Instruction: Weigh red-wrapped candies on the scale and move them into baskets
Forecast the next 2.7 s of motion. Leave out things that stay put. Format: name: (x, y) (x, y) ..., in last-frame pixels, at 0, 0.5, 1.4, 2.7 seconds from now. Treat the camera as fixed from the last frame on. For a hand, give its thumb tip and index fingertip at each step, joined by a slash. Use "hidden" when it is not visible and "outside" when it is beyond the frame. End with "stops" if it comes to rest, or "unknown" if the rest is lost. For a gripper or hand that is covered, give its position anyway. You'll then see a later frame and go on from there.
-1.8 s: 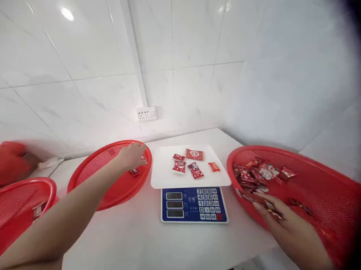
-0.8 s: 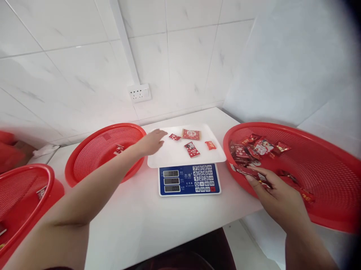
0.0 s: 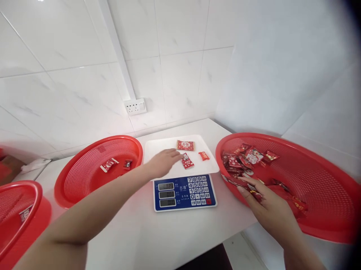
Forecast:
red candy with white dots: (187, 160) (146, 151) hidden hidden
left hand: (167, 161)/(181, 157) (142, 155)/(149, 149) (191, 152)/(192, 145) (133, 193)/(135, 178)

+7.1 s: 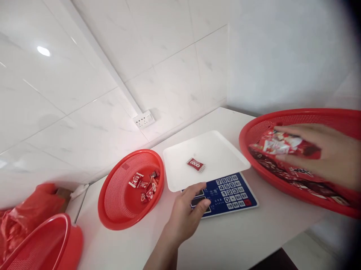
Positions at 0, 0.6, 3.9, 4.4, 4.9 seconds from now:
large red cartoon candy packet: (282, 143) (237, 243) (207, 156) stops
left hand: (207, 200)/(205, 183) (230, 246)/(224, 230) unknown
right hand: (267, 157)/(263, 135) (240, 232)/(234, 226) (327, 185)/(301, 170) (316, 152)/(316, 150) (299, 133)/(300, 130)

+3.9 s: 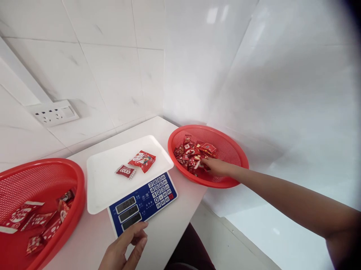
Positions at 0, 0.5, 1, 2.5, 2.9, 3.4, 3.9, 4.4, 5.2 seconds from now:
dark red candy with round white label: hidden hidden hidden (139, 221) (141, 214) (133, 182) stops
red candy with rectangular white label: hidden hidden hidden (111, 250) (108, 245) (106, 256) (122, 187) (115, 176) (115, 176)
small red and cream candy: hidden hidden hidden hidden hidden hidden (143, 249) (152, 256) (140, 171)
red candy with gold lettering: hidden hidden hidden hidden hidden hidden (134, 269) outside outside
right hand: (209, 172)/(200, 165) (204, 153)/(205, 152) (198, 141)/(198, 139) (140, 237)/(129, 220) (142, 214)/(133, 208) (135, 227)/(130, 218) (143, 181)/(142, 178) outside/(139, 247) (142, 173)/(141, 168)

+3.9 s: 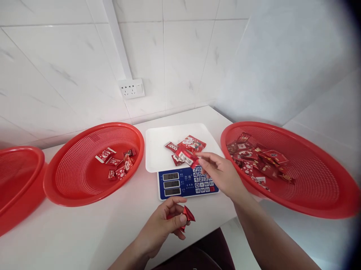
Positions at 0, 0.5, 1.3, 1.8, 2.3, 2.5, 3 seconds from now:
red candy with rectangular white label: (187, 157) (182, 145) stops
small red and cream candy: (188, 214) (196, 224) (192, 151) (195, 146) (191, 144) (190, 149) (186, 146)
red candy with gold lettering: (179, 224) (182, 229) (180, 235) (179, 223) (183, 221) (182, 221) (181, 223)
left hand: (189, 216)/(187, 202) (198, 229)/(192, 211) (190, 220)/(190, 216) (194, 221)/(192, 214) (198, 220)/(197, 213) (192, 214)/(191, 208) (192, 217)/(192, 211)
right hand: (199, 160)/(194, 158) (199, 242)/(184, 211) (194, 153)/(193, 149) (196, 150)/(194, 144) (192, 146)/(191, 142) (190, 151)/(188, 147) (187, 146)/(186, 145)

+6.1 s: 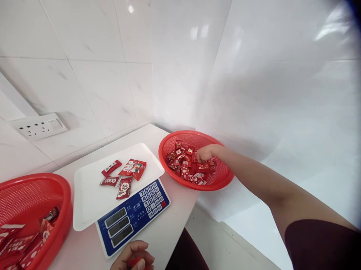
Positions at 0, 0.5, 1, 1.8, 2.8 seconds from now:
right hand: (196, 165)/(196, 163) (184, 171)/(183, 167) (182, 153)/(183, 156) (147, 259)/(150, 255) outside

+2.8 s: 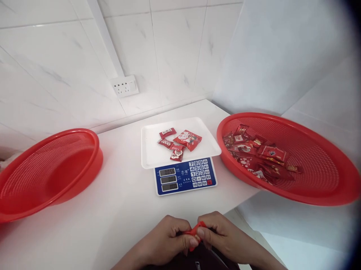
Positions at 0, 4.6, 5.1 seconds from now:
red candy with gold lettering: (196, 231) (217, 218) (215, 220)
left hand: (198, 240)/(190, 253) (191, 146)/(187, 135) (188, 143)/(188, 135)
right hand: (192, 230)/(205, 249) (220, 213)/(223, 229) (218, 216)/(222, 235)

